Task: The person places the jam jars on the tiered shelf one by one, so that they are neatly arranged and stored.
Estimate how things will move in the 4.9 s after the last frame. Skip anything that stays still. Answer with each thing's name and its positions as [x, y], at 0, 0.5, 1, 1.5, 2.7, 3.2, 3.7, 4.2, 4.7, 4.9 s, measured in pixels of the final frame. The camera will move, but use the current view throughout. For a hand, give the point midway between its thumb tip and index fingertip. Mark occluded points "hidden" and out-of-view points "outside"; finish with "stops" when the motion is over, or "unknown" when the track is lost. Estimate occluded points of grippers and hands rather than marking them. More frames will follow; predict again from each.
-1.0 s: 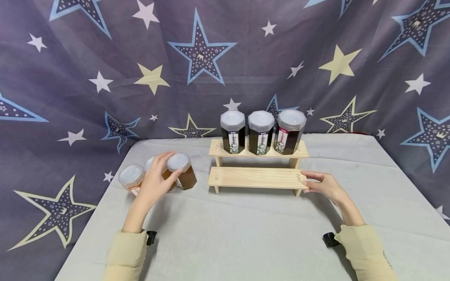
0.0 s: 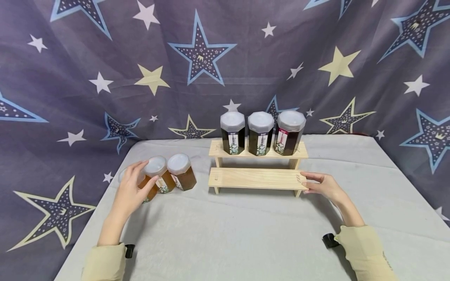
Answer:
amber jam jar with gray lid: [139, 186] [139, 186] [139, 185] [139, 185] [139, 185] [136, 187] [135, 191] [144, 189] [164, 187] [172, 183]
left hand: [149, 169] [139, 172] [134, 172] [134, 173] [134, 174] [133, 175] [130, 179] [139, 179] [158, 175] [167, 172]

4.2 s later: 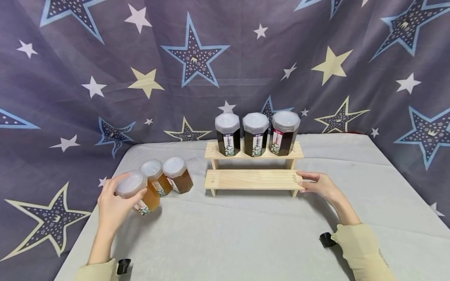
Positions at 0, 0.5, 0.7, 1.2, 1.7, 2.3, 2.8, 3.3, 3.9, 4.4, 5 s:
amber jam jar with gray lid: [138, 194] [158, 190] [166, 186] [187, 181] [204, 176] [221, 172] [232, 171] [246, 170] [264, 170] [273, 168] [280, 167]
left hand: [134, 183] [153, 179] [162, 176] [184, 169] [203, 164] [221, 161] [234, 160] [247, 159] [265, 158] [273, 157] [280, 157]

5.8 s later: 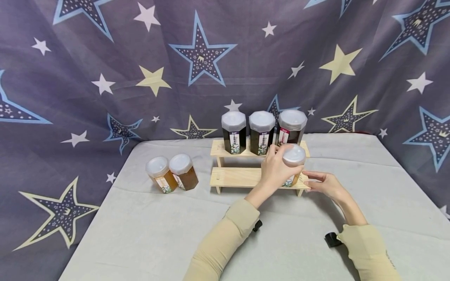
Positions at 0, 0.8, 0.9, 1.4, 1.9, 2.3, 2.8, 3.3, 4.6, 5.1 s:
left hand: [292, 156] [292, 156] [292, 156] [280, 160] [268, 164] [258, 165] [240, 165] [220, 164] [177, 167] [166, 167]

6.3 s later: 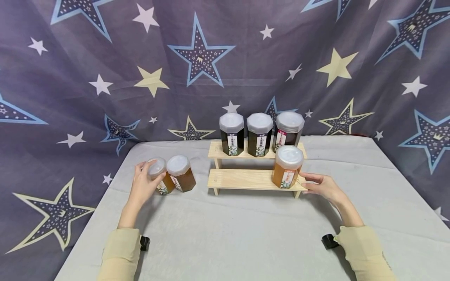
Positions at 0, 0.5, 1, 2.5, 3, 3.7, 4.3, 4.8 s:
golden jam jar with gray lid: [160, 176] [160, 176] [159, 177] [171, 181] [186, 179] [208, 174] [225, 171] [241, 168]
left hand: [157, 167] [157, 168] [156, 168] [169, 170] [184, 168] [207, 164] [226, 161] [242, 158]

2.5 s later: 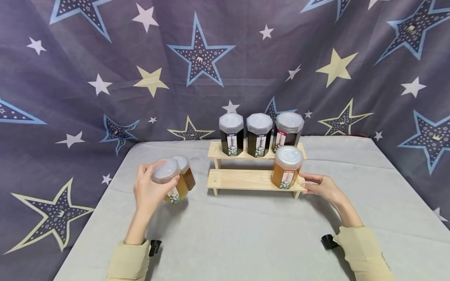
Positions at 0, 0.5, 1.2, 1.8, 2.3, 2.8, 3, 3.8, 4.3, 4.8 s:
golden jam jar with gray lid: [170, 181] [185, 179] [207, 174] [225, 171] [241, 168] [252, 167] [257, 167] [262, 167] stops
left hand: [168, 170] [184, 168] [207, 164] [225, 161] [241, 158] [253, 159] [258, 159] [262, 158] [257, 160] [247, 162]

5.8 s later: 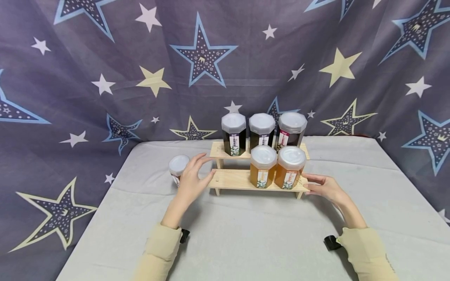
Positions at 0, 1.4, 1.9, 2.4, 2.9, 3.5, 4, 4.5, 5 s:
brown jam jar with gray lid: [179, 169] [179, 169] [184, 173] [185, 173] [185, 174] [191, 170] [203, 167] [212, 166] [223, 166]
left hand: [209, 164] [182, 165] [182, 165] [182, 165] [182, 164] [186, 160] [199, 159] [208, 157] [220, 156]

